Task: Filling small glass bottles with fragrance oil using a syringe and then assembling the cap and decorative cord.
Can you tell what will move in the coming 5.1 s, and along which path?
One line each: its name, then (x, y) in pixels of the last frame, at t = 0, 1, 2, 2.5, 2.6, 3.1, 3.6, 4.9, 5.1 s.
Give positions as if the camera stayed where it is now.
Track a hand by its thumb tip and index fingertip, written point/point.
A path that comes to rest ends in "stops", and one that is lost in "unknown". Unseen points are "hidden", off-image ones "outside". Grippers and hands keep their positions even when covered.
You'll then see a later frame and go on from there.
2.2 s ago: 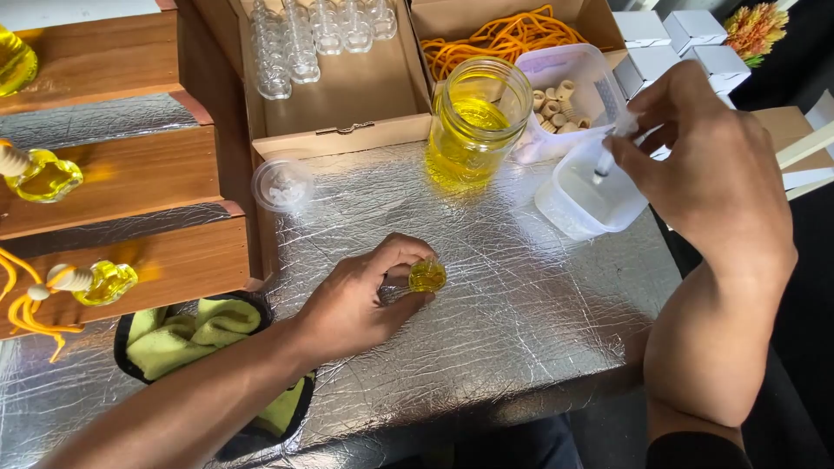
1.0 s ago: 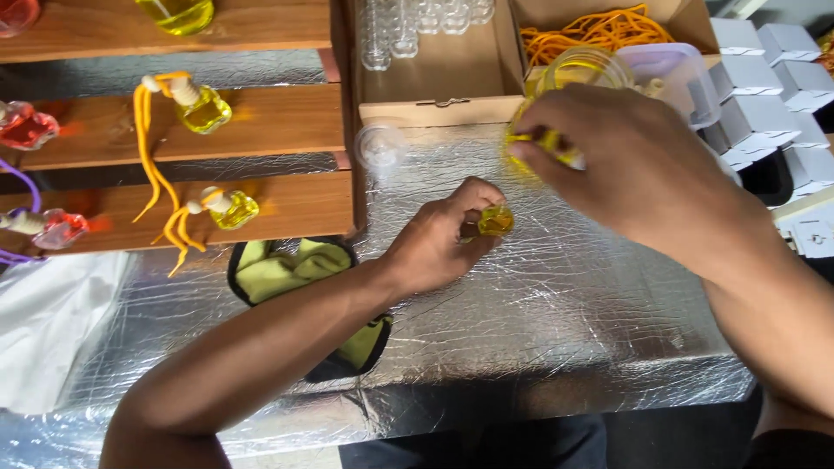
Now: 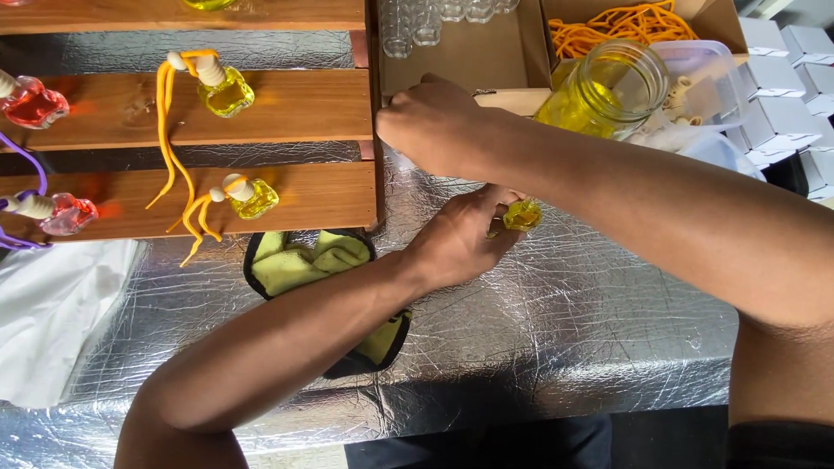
small glass bottle of yellow oil: (521, 215) (517, 207) (519, 205) (518, 210) (518, 212) (518, 217) (522, 213) (531, 199) (528, 192)
tiny clear plastic stopper: hidden (542, 171) (521, 183) (521, 191) (521, 194) (518, 199) (524, 195) (534, 182) (524, 173)
left hand: (518, 232)/(524, 184) (516, 225)/(525, 177) (521, 222)/(516, 181) (525, 232)/(518, 193) (527, 234)/(519, 195) (524, 234)/(520, 197) (520, 239)/(512, 174) (519, 210)/(504, 166) (520, 207)/(498, 147)
right hand: (433, 129)/(431, 151) (550, 172)/(548, 161) (522, 235)/(523, 170) (527, 232)/(524, 179) (528, 232)/(525, 181) (525, 236)/(525, 188) (522, 235)/(528, 181) (530, 224)/(543, 167) (532, 215)/(528, 162)

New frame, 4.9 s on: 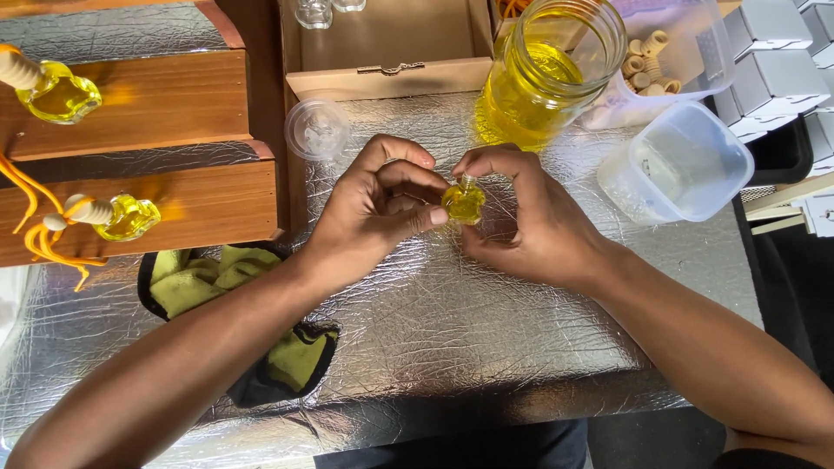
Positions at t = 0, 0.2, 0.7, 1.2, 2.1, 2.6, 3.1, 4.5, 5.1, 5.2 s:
small glass bottle of yellow oil: (463, 201) (457, 193) (462, 188) (464, 178) (451, 201) (459, 182) (455, 203) (471, 189) (459, 193) (458, 190)
tiny clear plastic stopper: (465, 180) (450, 171) (440, 181) (441, 182) (445, 183) (467, 158) (455, 176) (475, 162) (460, 166) (460, 164)
left hand: (448, 215)/(431, 161) (447, 212)/(420, 140) (428, 192)/(438, 174) (436, 202)/(438, 181) (417, 179)/(414, 175) (441, 207)/(423, 177) (440, 217)/(431, 185) (431, 221)/(436, 227) (322, 380)/(342, 393) (315, 347)/(338, 363)
right hand: (467, 228)/(471, 164) (467, 219)/(451, 158) (461, 219)/(456, 164) (469, 196)/(457, 157) (454, 227)/(467, 167) (457, 207)/(467, 146) (452, 233)/(455, 164) (464, 219)/(476, 157) (452, 220)/(459, 159) (449, 217)/(462, 157)

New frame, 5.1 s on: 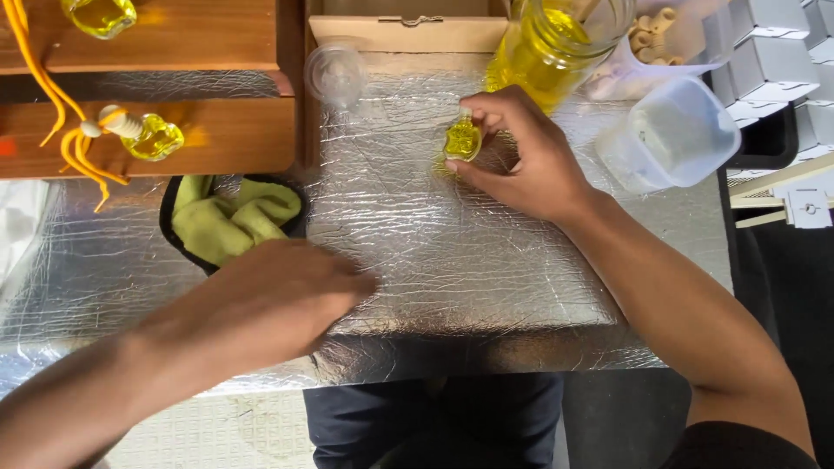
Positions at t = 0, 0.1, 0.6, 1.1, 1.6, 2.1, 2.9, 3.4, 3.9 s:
small glass bottle of yellow oil: (463, 139) (462, 137) (476, 130) (489, 117) (492, 144) (480, 142) (463, 152) (464, 154) (449, 177)
tiny clear plastic stopper: (465, 113) (466, 111) (483, 103) hidden hidden hidden (449, 129) hidden hidden
green and black cloth: (235, 228) (235, 231) (414, 224) (432, 155) (431, 166) (433, 175) (438, 194) (438, 197) (429, 202)
left hand: (324, 304)/(341, 316) (319, 273)/(340, 288) (445, 213)/(430, 212) (476, 226)/(459, 179) (407, 193)/(434, 158) (420, 153)/(420, 143) (430, 148)/(435, 123) (435, 144)/(454, 132) (445, 144)/(447, 147)
right hand: (454, 166)/(466, 105) (452, 164)/(468, 103) (466, 156)/(487, 95) (474, 144)/(502, 85) (477, 168)/(515, 100) (470, 175)/(487, 106) (472, 177)/(472, 133) (471, 172)/(464, 148) (458, 188)/(455, 168)

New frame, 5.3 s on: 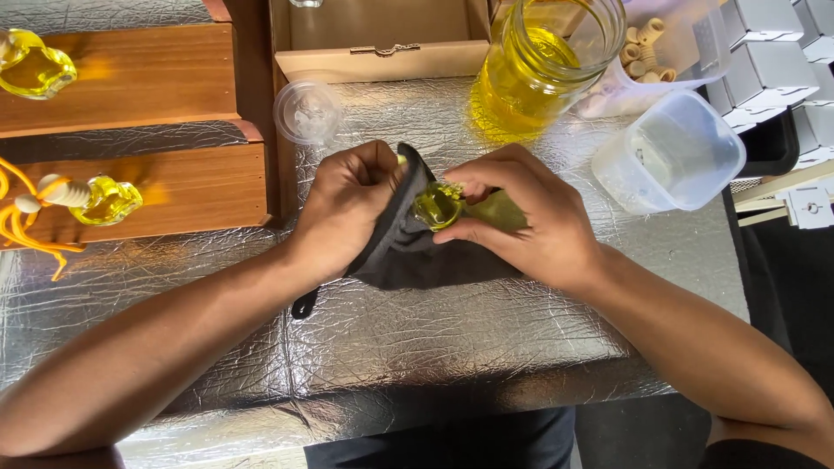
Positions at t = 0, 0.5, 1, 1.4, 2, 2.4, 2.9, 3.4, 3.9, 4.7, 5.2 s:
small glass bottle of yellow oil: (438, 206) (455, 211) (432, 214) (438, 209) (447, 204) (429, 211) (446, 182) (458, 172) (471, 162) (480, 154) (463, 188)
green and black cloth: (417, 248) (429, 257) (439, 256) (441, 250) (447, 251) (430, 256) (438, 248) (445, 248) (449, 245) (185, 295) (235, 289)
left hand: (412, 169)/(404, 188) (436, 211)/(462, 214) (418, 174)/(431, 216) (453, 226)/(445, 189) (440, 215)/(438, 213) (402, 149)/(381, 226) (424, 206)/(425, 198) (442, 223)/(453, 185) (423, 198)/(422, 161) (296, 309)/(298, 327) (433, 200)/(459, 159)
right hand: (441, 244)/(452, 177) (441, 241)/(449, 183) (460, 212)/(451, 187) (462, 206)/(460, 179) (479, 199)/(467, 192) (469, 214)/(464, 210) (481, 198)/(480, 185) (465, 205)/(461, 183) (502, 158)/(506, 141) (506, 154)/(505, 127) (485, 180)/(487, 153)

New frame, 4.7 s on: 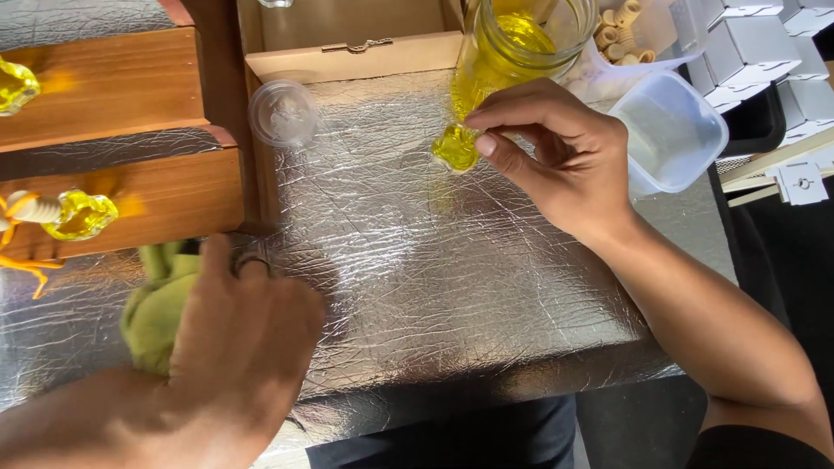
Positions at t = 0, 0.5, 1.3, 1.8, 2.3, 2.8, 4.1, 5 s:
small glass bottle of yellow oil: (456, 147) (445, 183) (429, 218) (431, 217) (435, 220) (463, 135) (397, 113) (397, 113)
tiny clear plastic stopper: hidden (458, 158) hidden hidden hidden (477, 129) (398, 94) (398, 94)
green and black cloth: (169, 306) (219, 301) stops
left hand: (282, 314)/(286, 333) (415, 197)/(436, 154) (437, 232)/(423, 177) (437, 231)/(428, 179) (446, 229)/(440, 175) (441, 264)/(428, 246) (433, 236)/(450, 233) (443, 225)/(450, 232)
right hand: (483, 146)/(479, 118) (464, 174)/(464, 146) (440, 204)/(429, 180) (438, 200)/(427, 183) (438, 213)/(438, 187) (464, 147)/(478, 125) outside unknown

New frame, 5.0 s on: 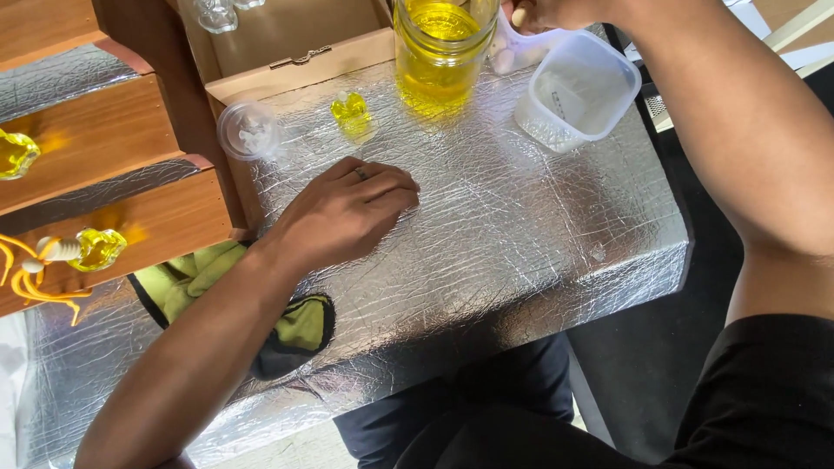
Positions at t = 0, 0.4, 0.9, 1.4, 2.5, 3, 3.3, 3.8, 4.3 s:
wooden bottle cap: hidden hidden (402, 164) (381, 180) (370, 215) (380, 178) (376, 190) (360, 169) (344, 148)
orange cord: hidden hidden hidden hidden outside outside (441, 7) (445, 178) (445, 234)
left hand: (402, 204)/(408, 209) (394, 196)/(399, 205) (386, 205)/(382, 168) (384, 188)/(392, 167) (396, 208)/(404, 194) (391, 187)/(384, 181) (394, 196)/(379, 193) (366, 160)/(360, 147) (338, 144)/(350, 126)

